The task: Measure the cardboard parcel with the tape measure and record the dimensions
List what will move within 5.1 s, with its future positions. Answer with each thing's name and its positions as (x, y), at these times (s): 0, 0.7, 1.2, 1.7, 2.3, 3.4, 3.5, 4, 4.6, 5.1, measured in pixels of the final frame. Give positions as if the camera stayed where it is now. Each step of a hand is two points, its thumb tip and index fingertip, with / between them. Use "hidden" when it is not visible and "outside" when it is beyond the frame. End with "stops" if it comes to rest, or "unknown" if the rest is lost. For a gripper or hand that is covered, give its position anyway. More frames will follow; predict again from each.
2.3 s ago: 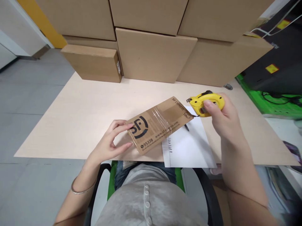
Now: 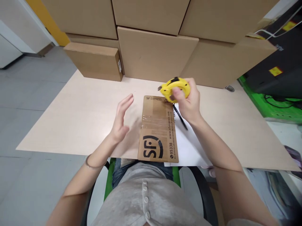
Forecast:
small SF Express cardboard parcel: (159, 129) (156, 129) (152, 131) (153, 132) (154, 132) (151, 134) stops
yellow tape measure: (175, 90) (186, 114) (158, 133) (156, 133) stops
black pen: (183, 122) (183, 122) (183, 122) (177, 116) (186, 110) (195, 115) stops
left hand: (128, 127)/(134, 99) (128, 117)/(129, 109) (133, 124)/(129, 106) (130, 123)/(128, 107) (133, 123)/(130, 106) (129, 123)/(127, 107) stops
right hand: (170, 86)/(171, 85) (182, 109)/(186, 112) (155, 123)/(156, 120) (176, 120)/(184, 123) (180, 108)/(185, 115) (172, 119)/(180, 120) stops

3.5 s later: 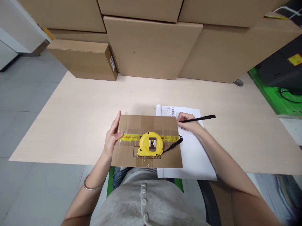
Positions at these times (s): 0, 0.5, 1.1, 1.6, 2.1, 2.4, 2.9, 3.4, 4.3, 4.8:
yellow tape measure: (151, 144) (151, 144) (151, 144) (151, 144) (151, 144) (151, 144) (151, 144) (151, 144) (118, 134) (165, 134)
black pen: (197, 119) (196, 118) (196, 117) (195, 117) (196, 116) (196, 116) (196, 115) (178, 114) (170, 119) (170, 119)
left hand: (123, 130)/(121, 111) (124, 130)/(122, 112) (124, 130)/(122, 112) (124, 130)/(122, 112) (124, 130)/(122, 112) (124, 130)/(122, 112) (123, 130)/(122, 112) (125, 131)/(121, 112) (108, 123)/(127, 121) (120, 132)/(129, 122)
right hand: (172, 122)/(180, 122) (172, 121)/(180, 122) (173, 121)/(180, 122) (173, 122)/(181, 121) (173, 122)/(181, 122) (173, 121)/(180, 122) (173, 121)/(180, 121) (175, 123)/(185, 130) (119, 143)/(117, 128) (164, 142)/(161, 127)

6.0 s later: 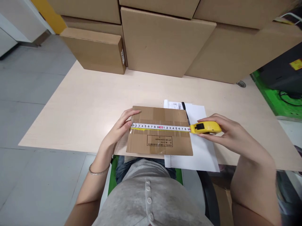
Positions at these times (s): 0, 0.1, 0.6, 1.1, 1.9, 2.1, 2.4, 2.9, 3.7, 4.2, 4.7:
small SF Express cardboard parcel: (159, 131) (160, 130) (160, 133) (160, 131) (164, 125) (165, 131) (165, 126) (165, 123) (160, 128) (165, 133) (166, 129)
yellow tape measure: (206, 128) (206, 128) (135, 124) (206, 122) (196, 116) (141, 113) (169, 116) (225, 125) (170, 114) (198, 91) (183, 74)
left hand: (132, 121)/(140, 112) (132, 121)/(140, 112) (121, 114)/(137, 111) (126, 113)/(137, 112) (121, 111)/(138, 108) (113, 106)/(138, 109) (131, 115)/(139, 108) (131, 115)/(137, 109) (126, 129)/(133, 113) (148, 165)/(149, 141) (137, 126)/(139, 101)
right hand: (199, 134)/(198, 124) (196, 133)/(195, 125) (132, 132)/(126, 125) (205, 115)/(197, 117) (178, 131)/(188, 109) (133, 125)/(131, 109) (154, 123)/(150, 114) (211, 130)/(211, 118) (159, 124)/(163, 108) (192, 89)/(194, 88) (172, 81)/(178, 70)

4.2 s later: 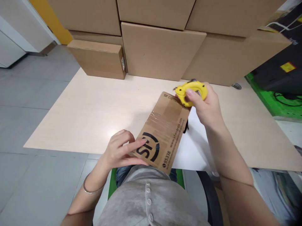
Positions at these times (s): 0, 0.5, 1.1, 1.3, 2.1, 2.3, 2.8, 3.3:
small SF Express cardboard parcel: (162, 132) (163, 128) (160, 138) (157, 135) (158, 126) stops
yellow tape measure: (191, 93) (177, 78) (177, 55) (192, 56) (153, 94) (165, 95) (187, 96) (187, 96)
left hand: (146, 163)/(146, 139) (135, 125)/(137, 103) (155, 110)/(157, 93) (152, 107)/(152, 92) (138, 92)/(149, 94) (144, 95)/(150, 95) (147, 98)/(151, 95) (146, 98)/(151, 96)
right hand: (185, 91)/(188, 91) (167, 84)/(173, 74) (171, 54)/(175, 42) (177, 69)/(192, 57) (147, 101)/(142, 87) (160, 102)/(156, 88) (181, 104)/(181, 90) (178, 103)/(178, 89)

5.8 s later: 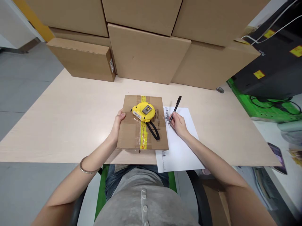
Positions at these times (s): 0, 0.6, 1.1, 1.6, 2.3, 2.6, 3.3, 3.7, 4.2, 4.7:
black pen: (175, 110) (181, 111) (185, 116) (183, 116) (184, 116) (184, 114) (182, 116) (182, 117) (182, 116) (171, 113)
right hand: (175, 109)/(170, 119) (164, 114)/(171, 118) (163, 120)/(171, 122) (163, 121)/(170, 123) (164, 121)/(171, 123) (165, 121)/(172, 122) (161, 121)/(169, 124) (161, 122)/(168, 124) (161, 120)/(169, 123) (165, 117)/(177, 126)

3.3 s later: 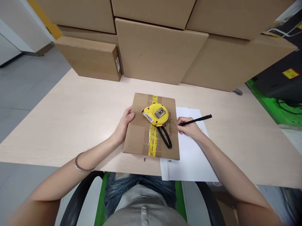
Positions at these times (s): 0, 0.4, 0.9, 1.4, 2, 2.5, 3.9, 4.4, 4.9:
small SF Express cardboard parcel: (152, 126) (152, 126) (152, 126) (152, 126) (152, 126) (145, 132) (156, 148) (156, 145) (155, 143)
yellow tape measure: (156, 115) (156, 115) (156, 115) (156, 115) (154, 115) (213, 100) (117, 135) (141, 133) (205, 133)
black pen: (196, 121) (196, 121) (196, 120) (182, 116) hidden hidden (183, 117) stops
left hand: (134, 111)/(139, 109) (134, 111)/(139, 109) (134, 111)/(139, 109) (134, 111)/(140, 109) (136, 111)/(141, 108) (128, 107)/(141, 111) (119, 114)/(126, 120) (126, 131)/(132, 122) (127, 131)/(132, 123)
right hand: (170, 125)/(179, 128) (170, 126)/(178, 129) (171, 124)/(179, 128) (175, 120)/(188, 132) (155, 118)/(161, 107) (209, 95)/(202, 96) (120, 141)/(112, 127) (146, 138)/(132, 130) (201, 138)/(196, 126)

